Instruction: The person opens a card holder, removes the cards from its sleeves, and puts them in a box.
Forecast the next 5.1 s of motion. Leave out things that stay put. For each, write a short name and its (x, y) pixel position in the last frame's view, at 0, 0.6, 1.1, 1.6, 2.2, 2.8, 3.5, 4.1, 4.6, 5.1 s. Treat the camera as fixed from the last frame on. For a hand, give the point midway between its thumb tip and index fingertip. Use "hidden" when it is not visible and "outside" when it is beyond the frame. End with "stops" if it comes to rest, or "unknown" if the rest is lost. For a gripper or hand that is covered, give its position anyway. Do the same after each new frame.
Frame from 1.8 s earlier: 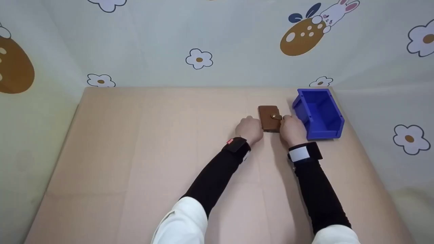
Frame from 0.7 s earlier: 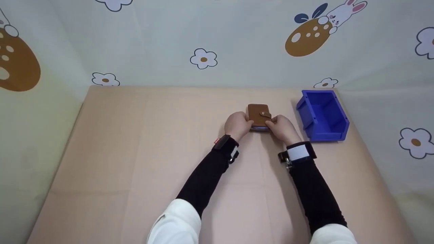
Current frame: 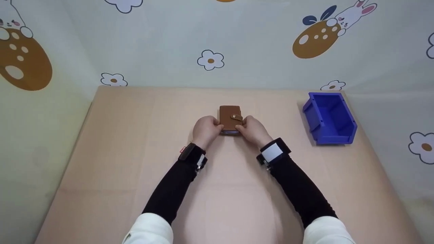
brown leather card holder: (231, 120) (225, 127) stops
left hand: (219, 127) (213, 135) (212, 139) stops
right hand: (238, 128) (232, 135) (231, 139) (233, 135) (224, 130) (226, 128) (227, 127) (229, 128) (237, 126) (246, 128)

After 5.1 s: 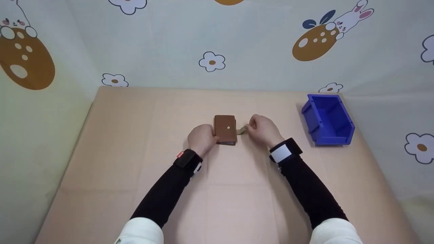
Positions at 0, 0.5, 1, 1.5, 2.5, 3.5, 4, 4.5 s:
brown leather card holder: (225, 130) (225, 130) (225, 130) (225, 130) (225, 121) (223, 131) (218, 130) (215, 131)
left hand: (213, 141) (212, 141) (213, 141) (212, 140) (232, 139) (211, 132) (194, 133) (190, 136)

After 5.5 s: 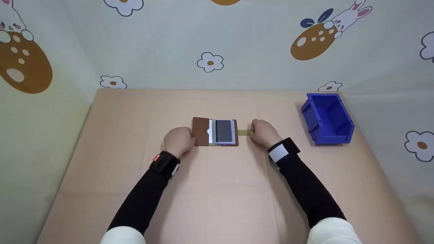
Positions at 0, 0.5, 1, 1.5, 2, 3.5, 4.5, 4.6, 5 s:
left hand: (189, 143) (189, 143) (190, 141) (190, 141) (191, 141) (191, 141) (209, 136) stops
right hand: (249, 134) (250, 134) (249, 133) (248, 133) (235, 128) unknown

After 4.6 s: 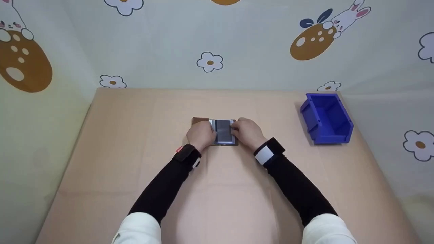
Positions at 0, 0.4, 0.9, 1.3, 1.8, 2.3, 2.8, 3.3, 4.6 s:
black card: (223, 131) (224, 131) (223, 131) (223, 131) (221, 131) (216, 131) (212, 130) (209, 126) (212, 117)
left hand: (209, 136) (211, 137) (211, 137) (211, 137) (209, 136) (202, 137) (198, 136) (195, 133) (200, 126)
right hand: (229, 132) (229, 132) (229, 132) (229, 132) (228, 132) (228, 131) (228, 131) (228, 131) (235, 119)

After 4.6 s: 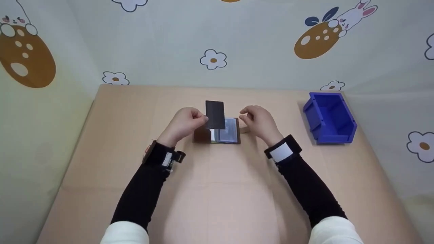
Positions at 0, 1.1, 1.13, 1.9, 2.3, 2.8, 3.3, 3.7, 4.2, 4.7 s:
black card: (215, 115) (223, 118) (223, 118) (227, 117) (239, 114) (271, 111) (299, 108) (318, 105) (333, 109) (331, 114)
left hand: (202, 123) (210, 127) (210, 127) (213, 127) (203, 128) (194, 133) (192, 138) stops
right hand: (238, 118) (230, 122) (230, 122) (234, 120) (246, 118) (278, 115) (305, 112) (324, 110) (339, 114) (342, 116)

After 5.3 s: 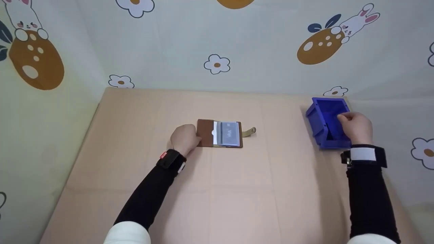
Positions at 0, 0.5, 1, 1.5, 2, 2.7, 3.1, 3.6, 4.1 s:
right hand: (339, 117) (319, 114) (292, 116) (270, 119) (249, 128) (236, 137) (234, 137) (232, 138) (229, 137)

